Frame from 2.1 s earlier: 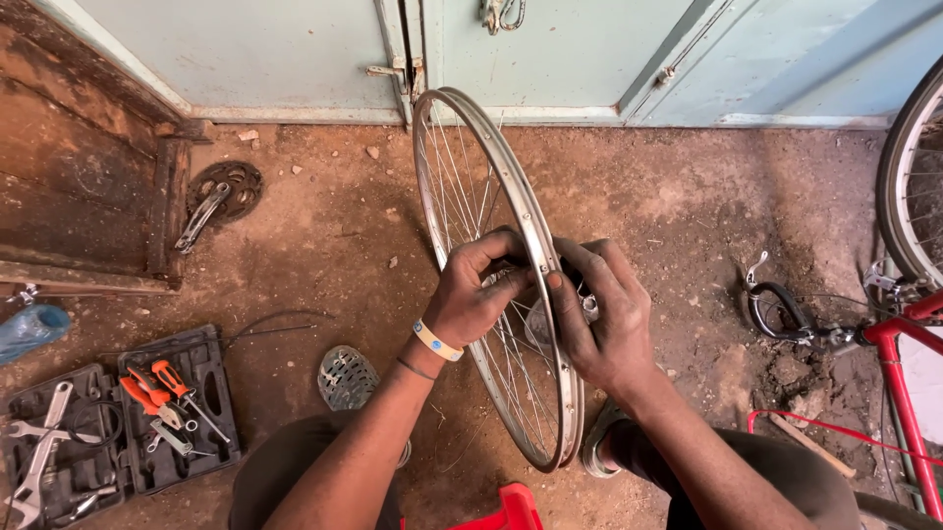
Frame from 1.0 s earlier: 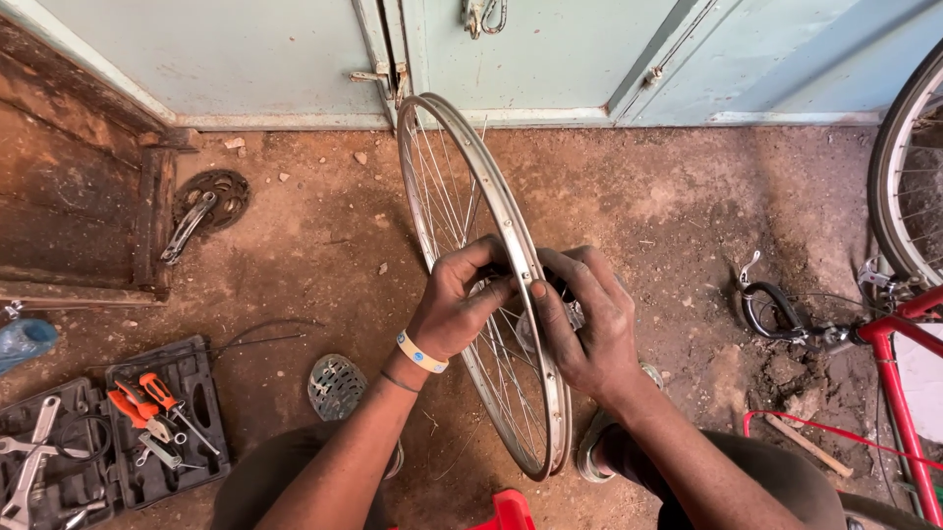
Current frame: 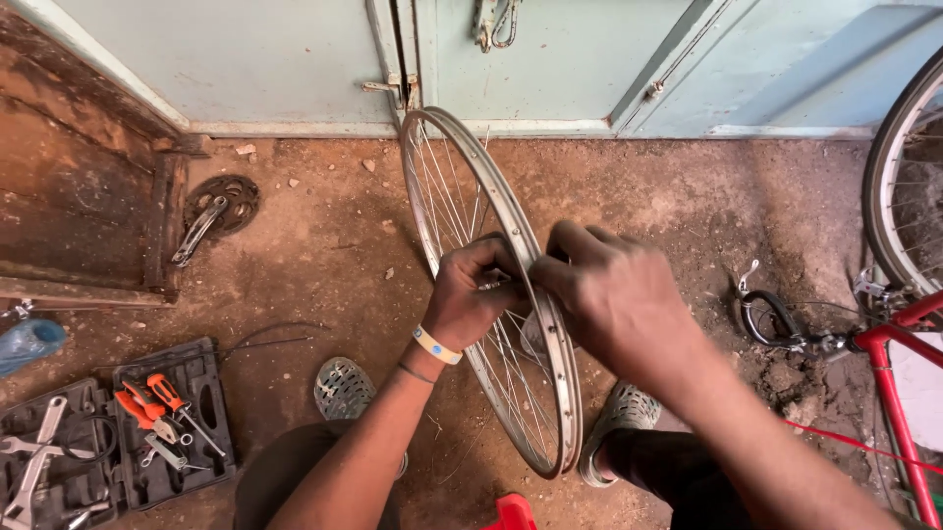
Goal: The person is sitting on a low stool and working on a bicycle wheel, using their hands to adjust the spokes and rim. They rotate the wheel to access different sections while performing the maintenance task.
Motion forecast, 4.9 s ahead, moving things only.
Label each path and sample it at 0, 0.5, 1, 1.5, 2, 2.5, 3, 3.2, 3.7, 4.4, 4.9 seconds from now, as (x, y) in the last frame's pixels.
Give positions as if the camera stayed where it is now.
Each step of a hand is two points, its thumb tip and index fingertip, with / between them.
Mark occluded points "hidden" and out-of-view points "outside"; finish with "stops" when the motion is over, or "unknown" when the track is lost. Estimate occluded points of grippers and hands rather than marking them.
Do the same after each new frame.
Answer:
silver spoked bicycle wheel without tire: (491, 291) (463, 306) (460, 315) stops
left hand: (542, 289)/(529, 281) (523, 285)/(512, 275) (516, 289)/(509, 279) (515, 288)/(512, 274) (514, 290)/(511, 275) (515, 289)/(509, 277) (519, 290)/(511, 276) (519, 291)/(509, 277) (519, 289)/(509, 276) (517, 296)/(514, 283) (516, 296)/(513, 283)
right hand: (542, 276)/(538, 285) (537, 281)/(520, 281) (531, 291)/(517, 279) (538, 295)/(519, 282) (530, 303)/(523, 282) (527, 291)/(515, 273) (524, 296)/(513, 287) (533, 285)/(517, 282) (523, 295)/(509, 287) (549, 292)/(514, 279) (533, 300)/(518, 281)

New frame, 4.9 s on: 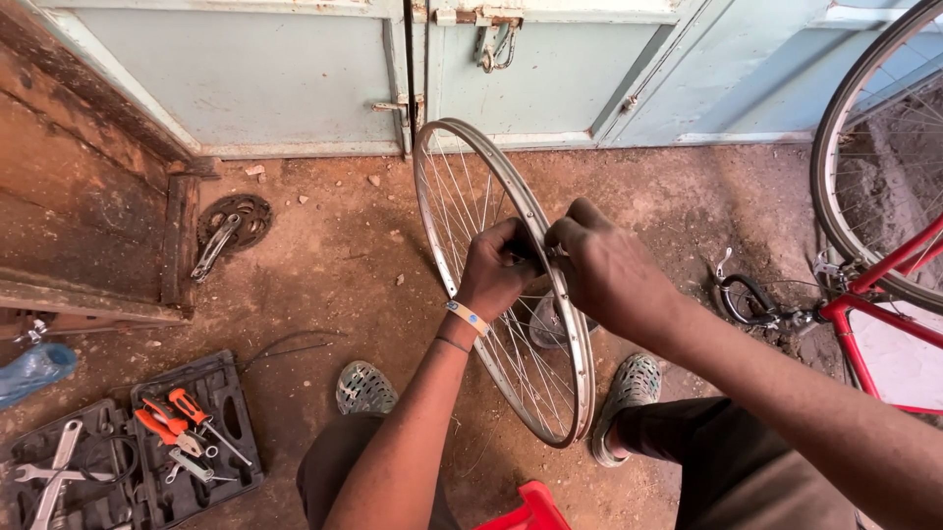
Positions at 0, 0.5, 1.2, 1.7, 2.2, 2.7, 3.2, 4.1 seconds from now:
right hand: (565, 265)/(551, 251) (563, 261)/(549, 257) (560, 259)/(554, 253) (583, 258)/(563, 252) (592, 263)/(567, 248) (575, 269)/(566, 253) (566, 254)/(557, 249) (562, 277)/(561, 258)

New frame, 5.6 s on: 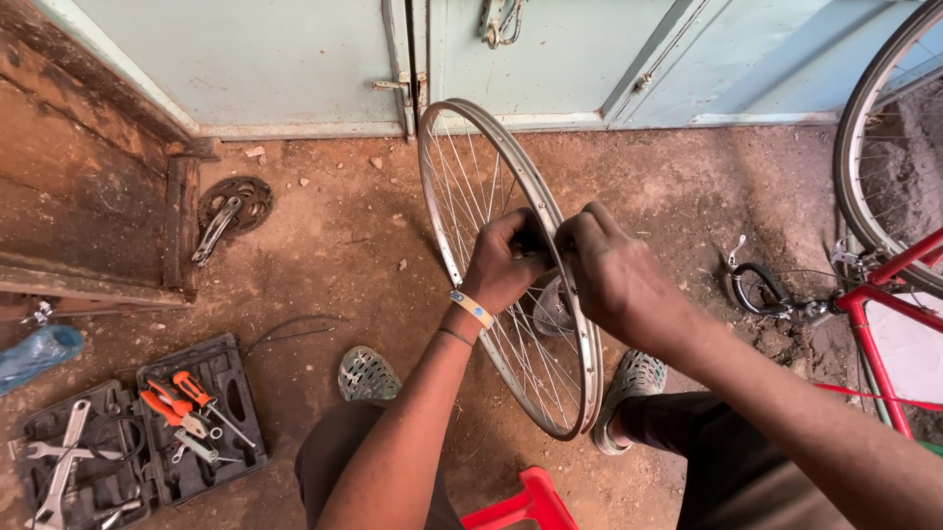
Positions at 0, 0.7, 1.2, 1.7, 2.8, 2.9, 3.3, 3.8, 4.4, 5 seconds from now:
silver spoked bicycle wheel without tire: (510, 269) (512, 269) (513, 268) (513, 268) (516, 266) (514, 267) (515, 267) (514, 262) (530, 243) (529, 240)
left hand: (564, 259)/(564, 242) (565, 260)/(564, 245) (568, 261)/(563, 244) (570, 259)/(566, 243) (564, 258)/(564, 243) (563, 258)/(566, 244) (564, 259)/(567, 243) (557, 256)/(568, 241) (565, 248)/(566, 234) (548, 227)/(536, 222)
right hand: (570, 263)/(559, 253) (583, 258)/(566, 247) (577, 256)/(565, 248) (570, 255)/(560, 242) (568, 258)/(563, 248) (574, 261)/(568, 247) (573, 257)/(565, 249) (607, 265)/(605, 269) (587, 300)/(596, 299) (570, 294)/(592, 233)

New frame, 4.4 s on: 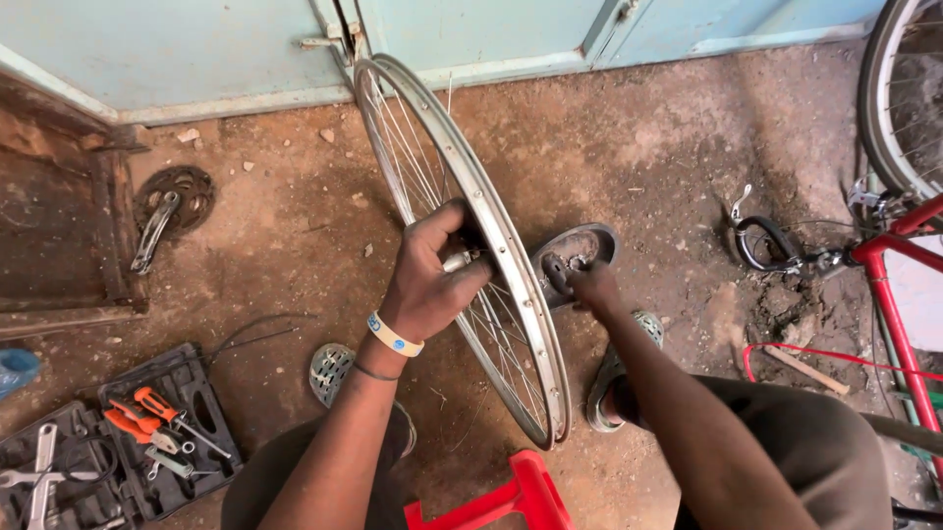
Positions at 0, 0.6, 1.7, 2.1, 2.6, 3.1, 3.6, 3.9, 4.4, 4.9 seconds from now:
silver spoked bicycle wheel without tire: (464, 253) (469, 244) (505, 242) (499, 248) (503, 246) (500, 252) (482, 249) stops
left hand: (509, 257)/(510, 237) (493, 223)/(476, 219) (529, 213)/(539, 200) (550, 212)/(549, 201) (560, 225)/(553, 207) (546, 219)/(543, 216) (534, 224)/(529, 212) (535, 224)/(522, 215) (538, 226)/(522, 214) (539, 231)/(528, 216)
right hand: (570, 276)/(581, 271) (523, 307)/(545, 230) (561, 211)/(546, 147) (569, 213)/(544, 154) (573, 215)/(556, 156) (550, 230)/(538, 198) (526, 220)/(532, 203) (525, 230)/(526, 206) (530, 212)/(537, 212) (535, 218)/(538, 214)

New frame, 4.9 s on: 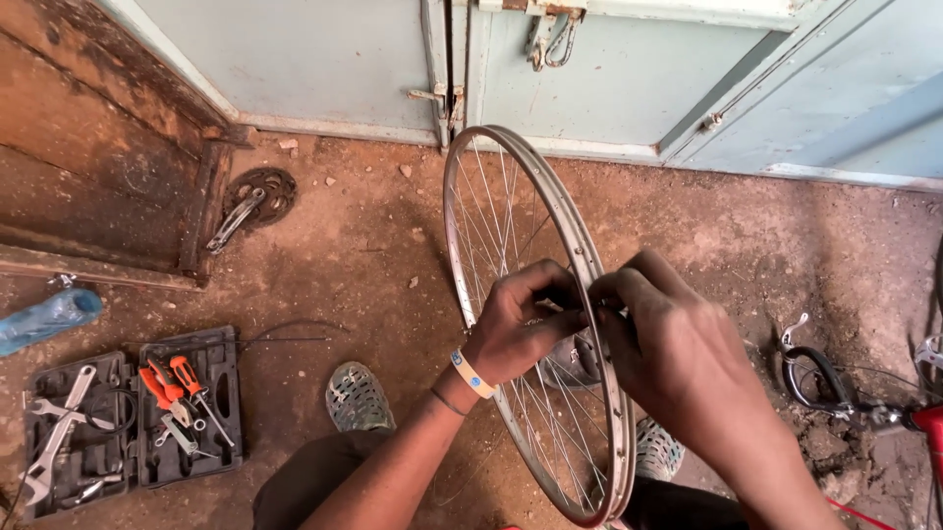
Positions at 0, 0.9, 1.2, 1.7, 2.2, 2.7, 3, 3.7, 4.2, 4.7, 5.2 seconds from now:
right hand: (593, 312)/(597, 308) (601, 305)/(609, 309) (601, 310)/(609, 304) (604, 320)/(602, 301) (602, 306)/(605, 275) (599, 308)/(612, 303) (602, 309)/(604, 295) (609, 306)/(616, 306) (617, 325)/(613, 294) (603, 314)/(610, 285) (608, 312)/(618, 305)

